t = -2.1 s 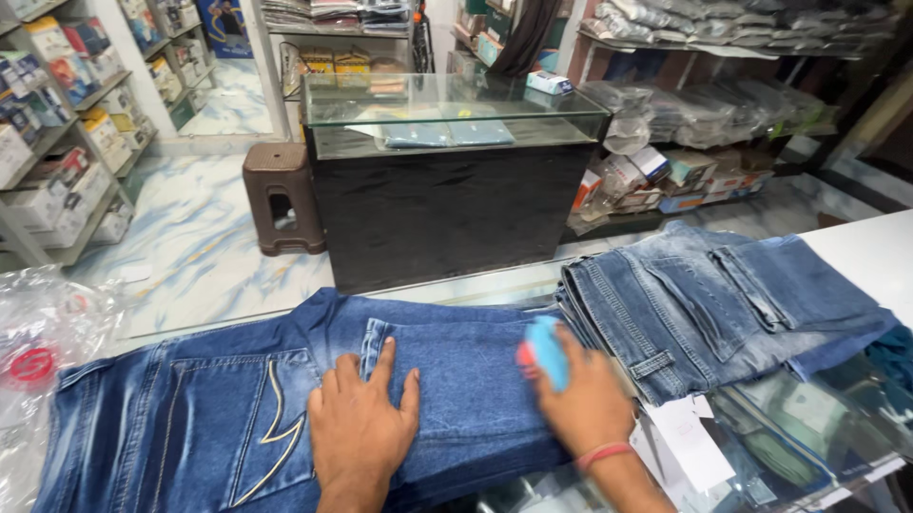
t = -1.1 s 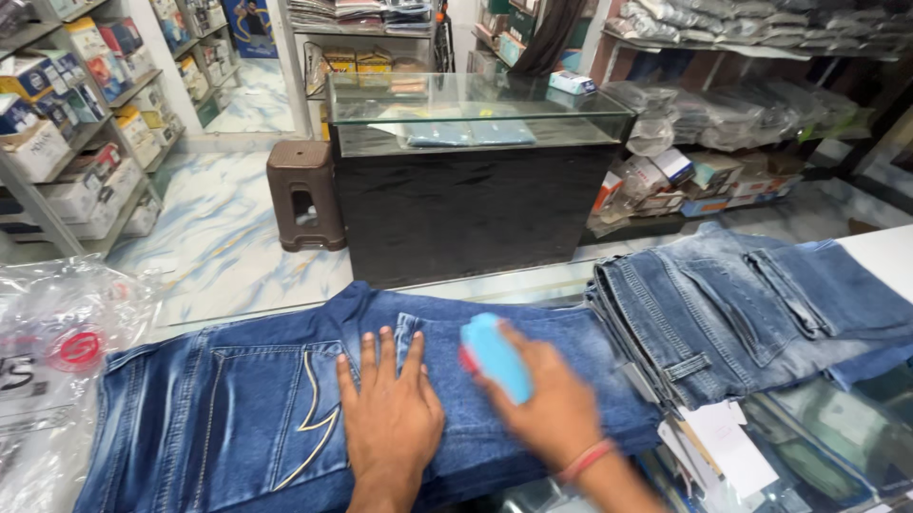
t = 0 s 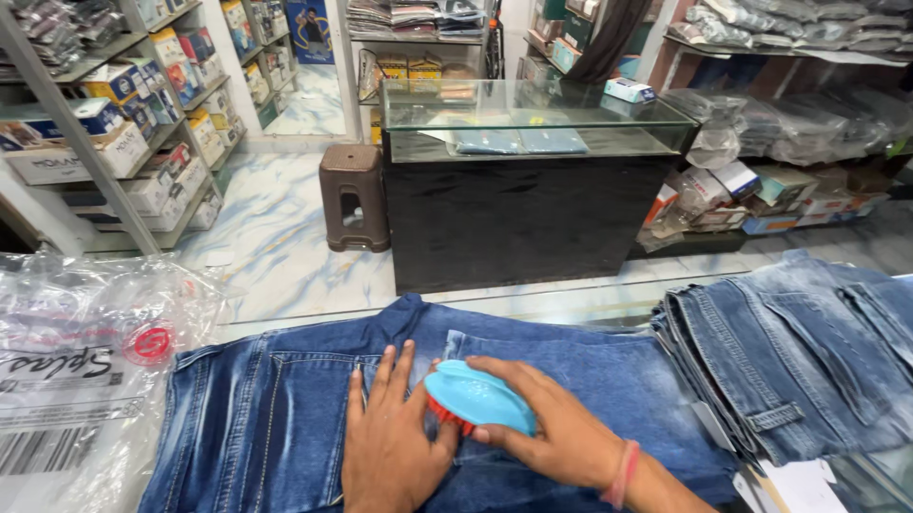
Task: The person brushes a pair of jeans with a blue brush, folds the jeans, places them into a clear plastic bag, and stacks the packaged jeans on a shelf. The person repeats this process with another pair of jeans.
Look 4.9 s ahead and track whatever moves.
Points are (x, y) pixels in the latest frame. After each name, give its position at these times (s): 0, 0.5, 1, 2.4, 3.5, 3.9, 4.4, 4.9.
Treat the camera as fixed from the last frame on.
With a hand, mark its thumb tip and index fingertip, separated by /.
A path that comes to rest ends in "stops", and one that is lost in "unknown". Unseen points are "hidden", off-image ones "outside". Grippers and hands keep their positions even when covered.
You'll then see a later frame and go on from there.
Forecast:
blue brush with red bristles: (478, 398) (471, 377) (488, 359) (436, 399) (387, 404) (355, 416) (287, 415) (253, 383)
left hand: (452, 415)/(438, 354) (451, 413)/(438, 365) (451, 409)/(440, 360) (368, 417)/(340, 367) (372, 437)/(302, 371) (264, 426)/(236, 385) (235, 446)/(210, 413) (223, 467)/(171, 439)
right hand: (489, 419)/(481, 343) (475, 403)/(465, 336) (489, 391)/(487, 325) (430, 435)/(438, 356) (385, 434)/(386, 357) (349, 454)/(365, 369) (291, 446)/(304, 363) (243, 421)/(261, 335)

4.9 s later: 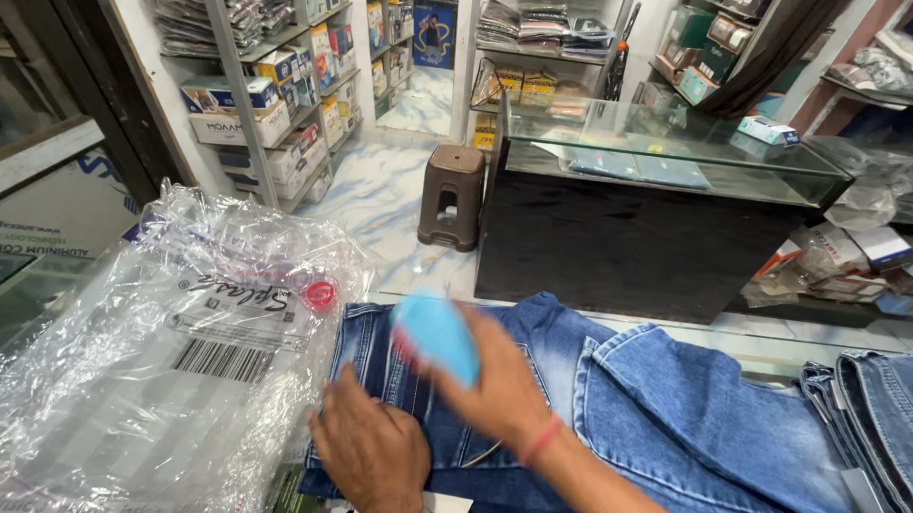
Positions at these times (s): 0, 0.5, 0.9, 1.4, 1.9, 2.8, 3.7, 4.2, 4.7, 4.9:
blue brush with red bristles: (435, 336) (421, 296) (460, 294) (506, 307) (515, 312) (638, 392) (689, 416) (671, 408) (805, 412) (651, 407)
blue jeans with embroidered pocket: (568, 403) (568, 403) (568, 403) (568, 403) (568, 403) (577, 412) (575, 410) (583, 416) stops
left hand: (379, 404)/(343, 369) (374, 405)/(344, 366) (375, 400)/(353, 367) (378, 386)/(356, 367) (379, 388)/(356, 367) (605, 384)/(588, 370) (629, 392)/(594, 378) (626, 420)/(609, 357) (632, 423)/(610, 369) (626, 424)/(608, 367)
right hand: (423, 367)/(447, 296) (412, 327)/(431, 261) (449, 322)/(465, 259) (494, 326)/(525, 274) (505, 331)/(534, 280) (630, 403)/(665, 398) (677, 433)/(709, 417) (650, 433)/(702, 377) (775, 421)/(842, 397) (643, 431)/(680, 375)

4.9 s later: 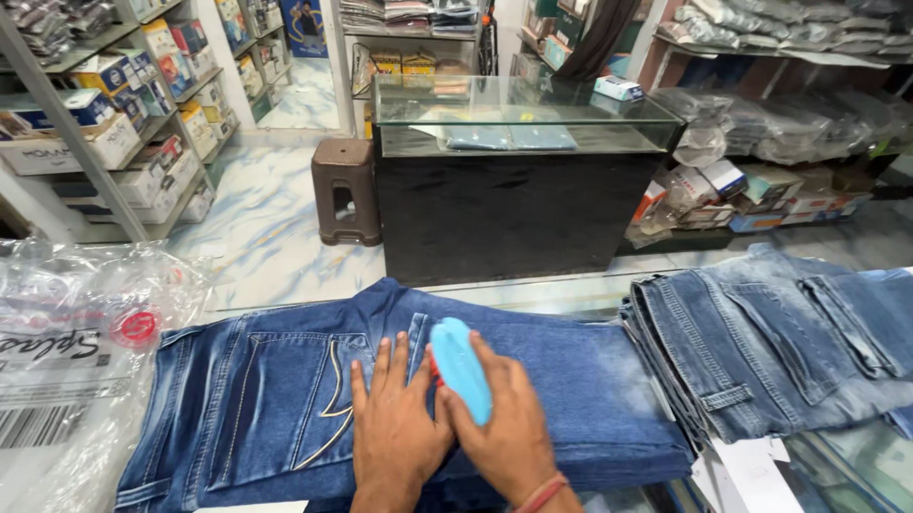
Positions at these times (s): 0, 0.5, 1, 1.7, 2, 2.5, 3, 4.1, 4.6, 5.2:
blue brush with red bristles: (458, 369) (497, 351) (540, 341) (459, 358) (595, 351) (574, 348) (522, 358) (569, 351) (547, 355) (593, 346)
right hand: (452, 393)/(482, 334) (483, 380)/(532, 325) (516, 365)/(563, 318) (461, 392)/(488, 331) (578, 358)/(623, 319) (557, 363)/(599, 319) (512, 375)/(543, 323) (558, 369)/(591, 318) (546, 375)/(575, 321) (580, 365)/(614, 320)

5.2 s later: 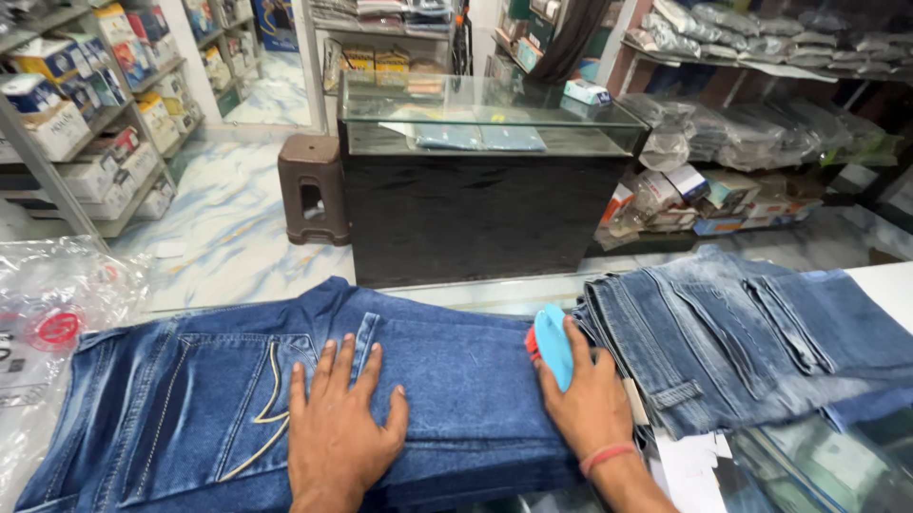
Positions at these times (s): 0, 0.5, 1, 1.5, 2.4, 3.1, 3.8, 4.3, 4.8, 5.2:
blue brush with red bristles: (551, 346) (559, 364) (642, 328) (663, 327) (568, 360) (582, 375) stops
blue jeans with embroidered pocket: (340, 395) (340, 395) (340, 395) (340, 395) (342, 396) (331, 392) (266, 385) (276, 399) (249, 403) (249, 372)
left hand: (398, 393)/(377, 341) (407, 393)/(385, 340) (618, 467)/(574, 396) (590, 428)/(579, 421) (529, 377)/(513, 378) (450, 372)/(455, 364) (83, 441)/(51, 416) (148, 453)/(133, 411) (242, 474)/(193, 409) (230, 464)/(200, 368)
right hand: (535, 365)/(569, 319) (552, 387)/(582, 336) (637, 353)/(688, 307) (660, 349)/(731, 294) (558, 382)/(605, 335) (527, 379)/(546, 336) (194, 438)/(236, 350) (181, 467)/(195, 399) (321, 403)/(392, 388) (338, 316)/(316, 322)

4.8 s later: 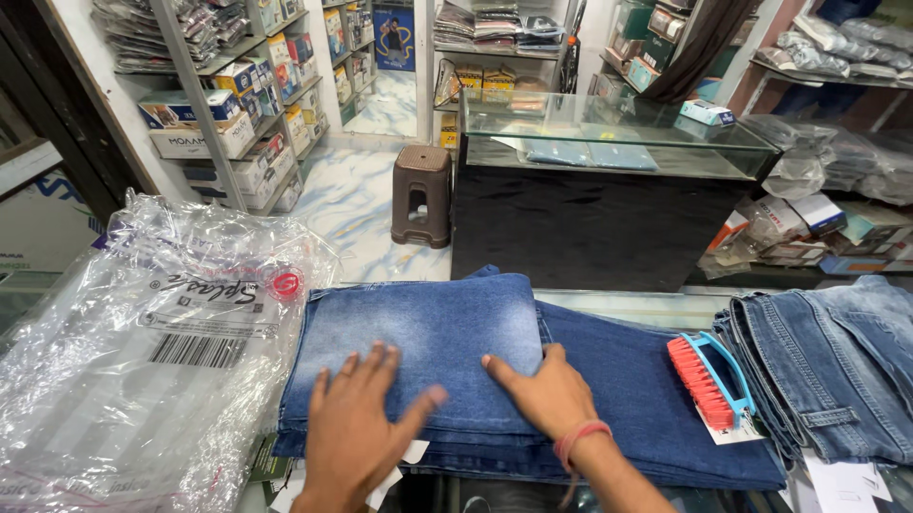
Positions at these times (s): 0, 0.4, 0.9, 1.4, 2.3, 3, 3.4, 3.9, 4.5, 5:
blue jeans with embroidered pocket: (417, 356) (431, 328) (470, 293) (466, 365) (465, 361) (430, 347) (429, 339) (366, 332) (352, 336) (459, 293)
clear plastic bag with Splash logo: (183, 356) (183, 356) (183, 356) (183, 356) (183, 356) (183, 356) (183, 356) (173, 372) (169, 368) (310, 340)
left hand: (435, 403)/(393, 348) (440, 388)/(427, 311) (415, 253)/(422, 254) (426, 345)/(411, 354) (436, 385)/(388, 380) (355, 318)/(360, 341) (365, 334)/(340, 334) (280, 412)/(250, 393) (237, 395)/(235, 400) (372, 308)/(365, 314)
right hand: (492, 359)/(541, 360) (535, 284)/(505, 289) (536, 304)/(518, 291) (523, 342)/(518, 335) (493, 370)/(520, 310) (439, 385)/(453, 339) (467, 414)/(451, 359) (404, 377)/(399, 334) (389, 379)/(392, 333) (466, 350)/(487, 298)

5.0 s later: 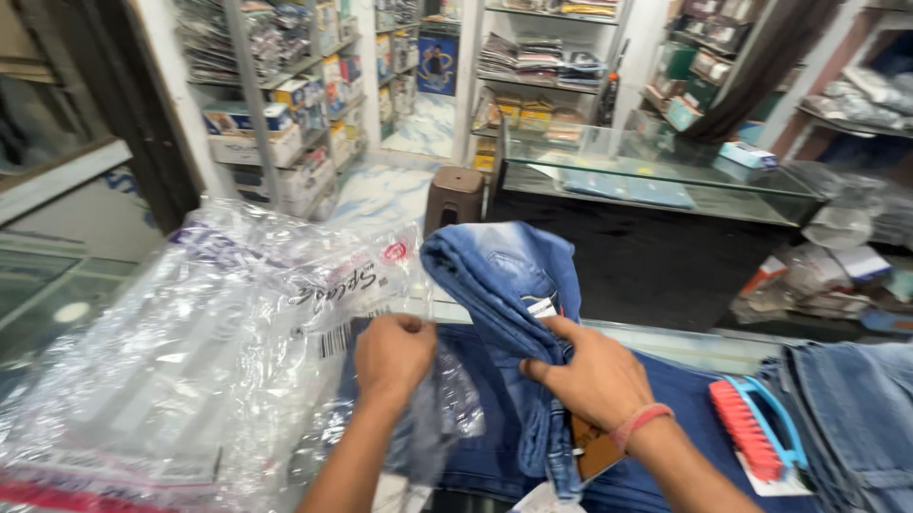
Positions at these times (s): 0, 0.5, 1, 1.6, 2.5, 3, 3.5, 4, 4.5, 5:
blue jeans with embroidered pocket: (521, 316) (579, 356) (609, 334) (615, 354) (599, 407) (540, 376) (517, 386) (487, 367) (482, 352) (485, 361)
clear plastic bag with Splash logo: (364, 349) (430, 352) (429, 359) (421, 351) (448, 306) (498, 345) (502, 364) (492, 360) (496, 359) (494, 376)
left hand: (430, 324)/(421, 329) (527, 476)/(495, 398) (524, 358)/(519, 362) (493, 346)/(486, 356) (527, 303)/(510, 309) (609, 385)/(597, 349) (554, 438)/(551, 403) (556, 432)/(557, 400) (591, 450)/(594, 401) (496, 395)/(468, 385)
right hand: (525, 372)/(544, 324) (602, 415)/(607, 368) (634, 398)/(640, 350) (650, 418)/(639, 362) (687, 463)/(633, 418) (599, 419)/(593, 386) (589, 413)/(581, 398) (574, 387)/(572, 364) (559, 367)/(541, 372) (545, 472)/(552, 463)

